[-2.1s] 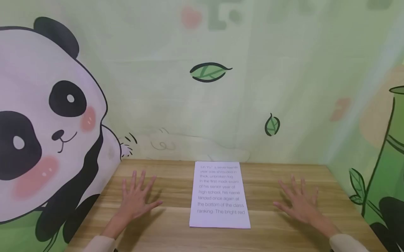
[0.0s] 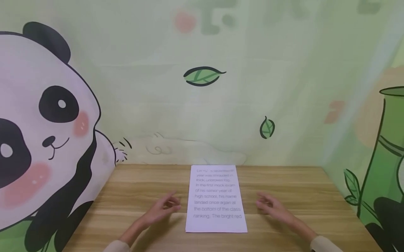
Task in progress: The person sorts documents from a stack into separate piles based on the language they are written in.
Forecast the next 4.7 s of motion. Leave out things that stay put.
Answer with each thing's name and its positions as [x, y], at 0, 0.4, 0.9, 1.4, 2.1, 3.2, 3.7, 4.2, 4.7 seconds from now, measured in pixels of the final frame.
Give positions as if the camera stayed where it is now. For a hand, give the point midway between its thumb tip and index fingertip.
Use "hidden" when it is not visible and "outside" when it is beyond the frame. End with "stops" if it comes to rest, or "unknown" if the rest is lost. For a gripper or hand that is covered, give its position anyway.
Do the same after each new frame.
white sheet with English text: [215, 196] [215, 196] [215, 196] [215, 196] [215, 198] [214, 192] [204, 191] [189, 190] [172, 192]
left hand: [178, 192] [184, 196] [189, 201] [190, 202] [191, 197] [185, 199] [176, 197] [161, 195] [146, 198]
right hand: [251, 193] [243, 196] [237, 197] [234, 199] [236, 200] [235, 203] [226, 200] [210, 198] [193, 196]

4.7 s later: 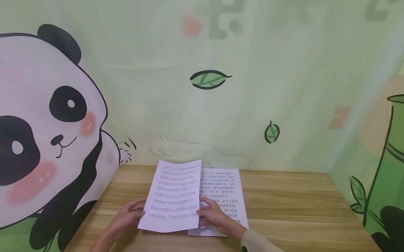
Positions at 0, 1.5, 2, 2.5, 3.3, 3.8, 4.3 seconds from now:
white sheet with English text: [175, 194] [158, 196] stops
left hand: [149, 199] [130, 201] [141, 194] [173, 200] [191, 209] [191, 211] [193, 205]
right hand: [196, 198] [181, 201] [194, 202] [226, 202] [242, 207] stops

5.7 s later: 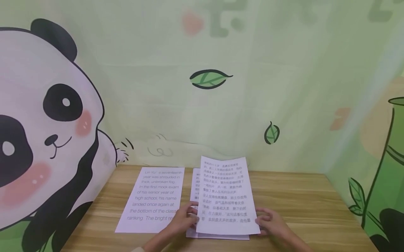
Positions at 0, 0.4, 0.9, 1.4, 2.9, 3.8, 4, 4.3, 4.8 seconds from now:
white sheet with Chinese text: [226, 195] [235, 192] [251, 196] [269, 201] [279, 202] stops
white sheet with Chinese text: [196, 193] [196, 193] [196, 193] [196, 193] [196, 193] [196, 193] [196, 193] [196, 193] [217, 196]
left hand: [197, 205] [206, 202] [221, 205] [238, 208] [236, 206] [188, 206] stops
right hand: [249, 208] [258, 206] [273, 208] [289, 211] unknown

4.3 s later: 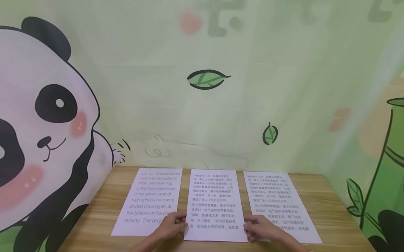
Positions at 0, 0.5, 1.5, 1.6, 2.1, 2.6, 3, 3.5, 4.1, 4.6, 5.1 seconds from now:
white sheet with Chinese text: [215, 202] [215, 203] [215, 204] [215, 205] [215, 205] [220, 198] [232, 198] [247, 197] [266, 198] [278, 201] [281, 206]
left hand: [187, 211] [187, 210] [188, 213] [188, 214] [189, 215] [191, 214] [202, 213] [215, 211] [234, 208] [249, 210] [251, 208]
right hand: [238, 214] [238, 213] [237, 214] [237, 214] [237, 213] [245, 209] [255, 208] [269, 210] [287, 211] [300, 211] [301, 210]

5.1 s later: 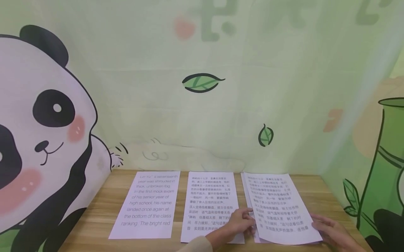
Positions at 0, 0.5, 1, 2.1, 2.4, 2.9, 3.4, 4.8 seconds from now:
left hand: [248, 210] [246, 208] [230, 205] [184, 210] [181, 214] [184, 217] [186, 213] [187, 217]
right hand: [299, 211] [300, 211] [302, 213] [250, 212] [243, 219] [237, 223] [238, 216] [240, 220]

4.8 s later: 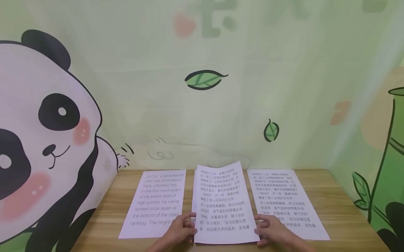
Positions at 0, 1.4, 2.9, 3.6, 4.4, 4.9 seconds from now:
white sheet with Chinese text: [222, 202] [242, 194] [283, 203] stops
left hand: [195, 215] [213, 209] [253, 213] [253, 210] [217, 200] [186, 205]
right hand: [248, 217] [268, 213] unknown

